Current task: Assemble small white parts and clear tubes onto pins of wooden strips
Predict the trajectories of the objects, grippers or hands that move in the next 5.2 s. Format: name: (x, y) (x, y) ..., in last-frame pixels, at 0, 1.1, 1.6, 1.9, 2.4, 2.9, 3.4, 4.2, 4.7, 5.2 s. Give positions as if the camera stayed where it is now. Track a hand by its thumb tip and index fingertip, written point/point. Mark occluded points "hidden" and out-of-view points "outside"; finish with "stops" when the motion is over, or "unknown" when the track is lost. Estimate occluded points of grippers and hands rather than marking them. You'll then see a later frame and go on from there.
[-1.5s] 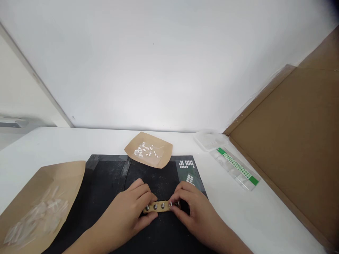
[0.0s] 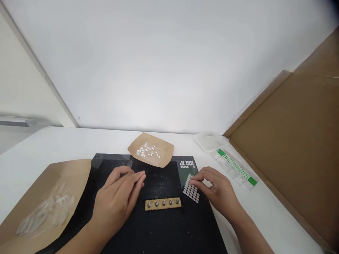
small brown paper tray of white parts: (151, 150) (151, 150) (151, 150) (151, 150) (151, 150) (151, 150) (151, 150) (151, 150) (151, 151) (157, 169)
clear plastic tube-like nail tip: hidden hidden hidden hidden (132, 165) (162, 199) (163, 197) (174, 185) stops
right hand: (192, 179)/(195, 182) (197, 174)/(188, 170) (197, 174)/(188, 165) (194, 176)/(186, 168) (192, 178)/(183, 173) (163, 215)/(162, 196) (169, 202)/(164, 204) (179, 190)/(174, 189) stops

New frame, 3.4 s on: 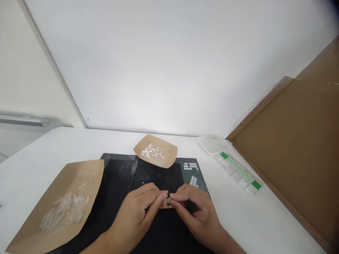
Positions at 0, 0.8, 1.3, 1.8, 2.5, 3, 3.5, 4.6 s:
small brown paper tray of white parts: (155, 152) (155, 152) (156, 153) (162, 170) (160, 173) stops
black nail file: (132, 179) (132, 179) (132, 179) (132, 179) (132, 179) (132, 179) (132, 179) (160, 166)
clear plastic tube-like nail tip: (168, 195) (179, 185) (178, 187) (179, 187) (178, 185) (178, 185) (184, 181) (189, 190)
left hand: (163, 195)/(169, 202) (140, 168)/(146, 159) (144, 168)/(148, 169) (159, 188)/(156, 192) (137, 178)/(128, 183) (132, 183)/(123, 187) (124, 179)/(118, 184) (149, 163)/(152, 159)
right hand: (174, 200)/(170, 201) (184, 189)/(179, 188) (184, 190)/(178, 190) (184, 189)/(180, 188) (185, 188)/(179, 188) (184, 187)/(179, 184) (187, 181)/(186, 182) (193, 189)/(194, 196)

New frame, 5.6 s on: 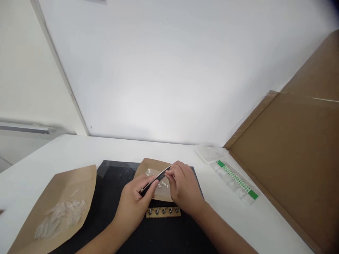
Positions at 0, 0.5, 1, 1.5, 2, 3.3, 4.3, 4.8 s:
black nail file: (156, 180) (155, 176) (153, 177) (153, 174) (157, 174) (155, 178) stops

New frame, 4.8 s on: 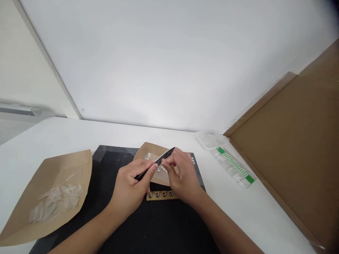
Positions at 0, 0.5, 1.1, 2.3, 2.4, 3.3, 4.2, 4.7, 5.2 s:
black nail file: (157, 163) (158, 159) (159, 161) (163, 162) (164, 162) (161, 163) stops
clear plastic tube-like nail tip: (162, 162) (169, 155) (175, 151) (169, 158) (169, 159) (167, 158) (167, 154) (167, 156) (166, 159)
right hand: (168, 156)/(171, 165) (171, 154)/(173, 160) (178, 153)/(177, 154) (172, 160)/(170, 157) (172, 161)/(170, 160) (171, 158)/(170, 163) stops

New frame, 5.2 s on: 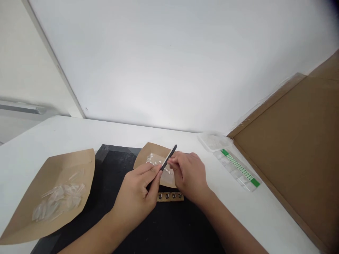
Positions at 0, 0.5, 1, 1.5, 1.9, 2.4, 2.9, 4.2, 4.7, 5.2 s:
black nail file: (164, 166) (162, 165) (163, 164) (162, 163) (127, 141) (124, 151) (112, 171) stops
clear plastic tube-like nail tip: (168, 161) (167, 161) (167, 160) (166, 159) (174, 158) (171, 174) (170, 174) (168, 180) (169, 183) (173, 189)
left hand: (160, 173)/(169, 169) (160, 172)/(167, 170) (159, 172)/(167, 168) (159, 172)/(166, 168) (121, 153)/(125, 140) (122, 157)/(122, 158) (169, 190)/(174, 173) (165, 186)/(168, 176) (166, 188)/(170, 180) (170, 190)/(176, 191)
right hand: (172, 158)/(173, 165) (169, 158)/(171, 166) (170, 160)/(170, 168) (169, 160)/(170, 167) (177, 158)/(177, 161) (174, 172)/(180, 177) (176, 175)/(180, 183) (168, 188)/(170, 177) (170, 190)/(169, 174) (173, 190)/(176, 181)

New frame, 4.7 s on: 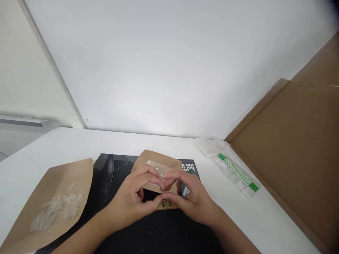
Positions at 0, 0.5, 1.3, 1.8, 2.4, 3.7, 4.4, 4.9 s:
clear plastic tube-like nail tip: (163, 190) (165, 195) (164, 192) (163, 190) (162, 189) (158, 196) (147, 205) (148, 205)
left hand: (160, 194)/(164, 186) (163, 197)/(169, 197) (165, 192)/(165, 199) (160, 188)/(164, 190) (155, 183)/(160, 182) (145, 170)/(150, 165) (144, 171)/(148, 161) (143, 170)/(144, 163)
right hand: (162, 197)/(162, 180) (166, 196)/(169, 188) (165, 195)/(167, 194) (166, 189)/(166, 192) (164, 188)/(163, 187) (155, 203)/(156, 193) (144, 215)/(146, 200) (145, 215)/(147, 200)

